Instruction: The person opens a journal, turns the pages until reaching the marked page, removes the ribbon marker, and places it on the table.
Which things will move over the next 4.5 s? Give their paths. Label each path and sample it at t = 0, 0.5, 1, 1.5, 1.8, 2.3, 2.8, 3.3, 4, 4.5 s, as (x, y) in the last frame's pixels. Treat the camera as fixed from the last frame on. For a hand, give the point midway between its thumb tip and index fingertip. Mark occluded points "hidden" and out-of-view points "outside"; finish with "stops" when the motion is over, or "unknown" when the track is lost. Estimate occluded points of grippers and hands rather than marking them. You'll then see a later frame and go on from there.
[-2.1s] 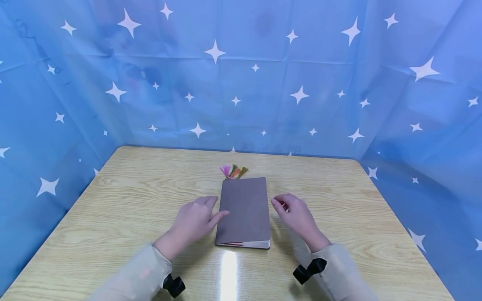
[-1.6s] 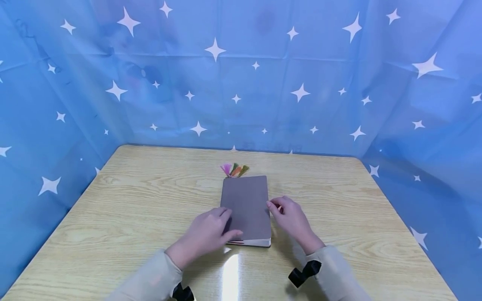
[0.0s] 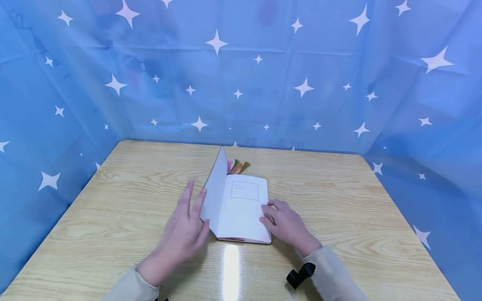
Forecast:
brown journal with white pages: (235, 206) (225, 205) stops
left hand: (210, 205) (194, 211) (197, 218) (197, 221) (199, 222) (200, 222) (201, 222) (203, 225) stops
right hand: (267, 215) (268, 214) (266, 218) (266, 221) (264, 222) (264, 224) (263, 223) (262, 222) (259, 215) (257, 211)

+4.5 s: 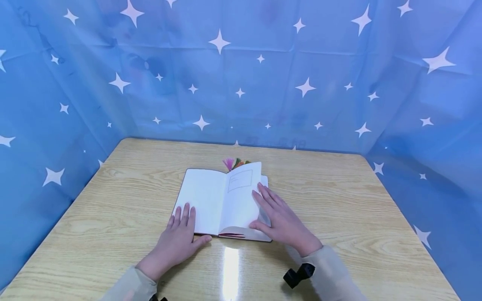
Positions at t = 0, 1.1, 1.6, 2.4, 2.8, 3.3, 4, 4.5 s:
left hand: (207, 222) (213, 214) (207, 210) (194, 211) (203, 215) (206, 219) unknown
right hand: (258, 209) (245, 200) (248, 204) (255, 217) unknown

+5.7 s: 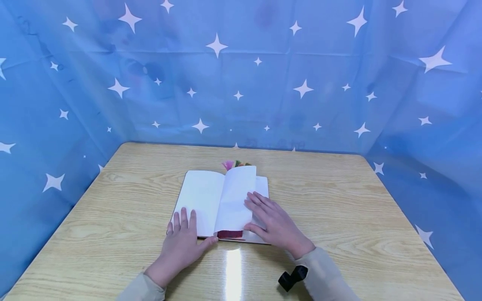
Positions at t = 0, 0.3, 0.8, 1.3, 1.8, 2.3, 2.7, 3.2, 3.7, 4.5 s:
red bookmark with pink tassel: (230, 234) (230, 234) (230, 234) (230, 234) (230, 234) (230, 234) (230, 234) (230, 234) (230, 234) (233, 207)
right hand: (251, 215) (248, 212) (244, 211) (242, 211) (242, 212) (244, 213) (244, 213) (245, 213) (247, 208) (246, 203)

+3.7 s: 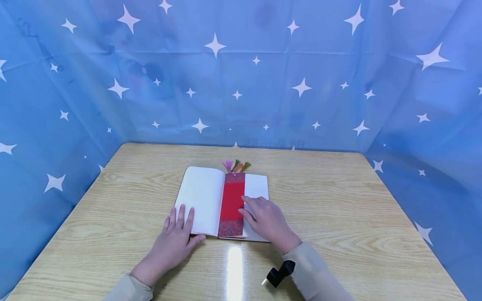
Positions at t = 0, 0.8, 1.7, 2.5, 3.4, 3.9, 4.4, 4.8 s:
red bookmark with pink tassel: (232, 205) (233, 205) (231, 206) (238, 205) (247, 200) (259, 197) (270, 196) (280, 198)
right hand: (246, 206) (246, 201) (248, 201) (252, 196) (262, 193) (274, 191) (285, 192) (294, 193)

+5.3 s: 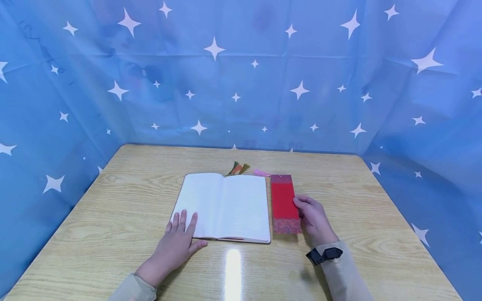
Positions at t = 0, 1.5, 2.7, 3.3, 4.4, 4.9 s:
right hand: (298, 199) (304, 203) (271, 214) (263, 221) (258, 215) (250, 210)

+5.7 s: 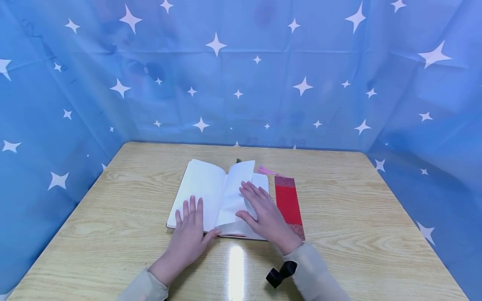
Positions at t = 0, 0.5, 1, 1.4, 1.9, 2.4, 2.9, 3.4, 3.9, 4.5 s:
left hand: (215, 214) (216, 211) (212, 211) (213, 212) (213, 215) (213, 220) (212, 222) stops
right hand: (244, 203) (241, 204) (243, 204) (246, 206) (255, 210) (260, 216) (263, 224) (262, 223) (261, 222) (256, 216)

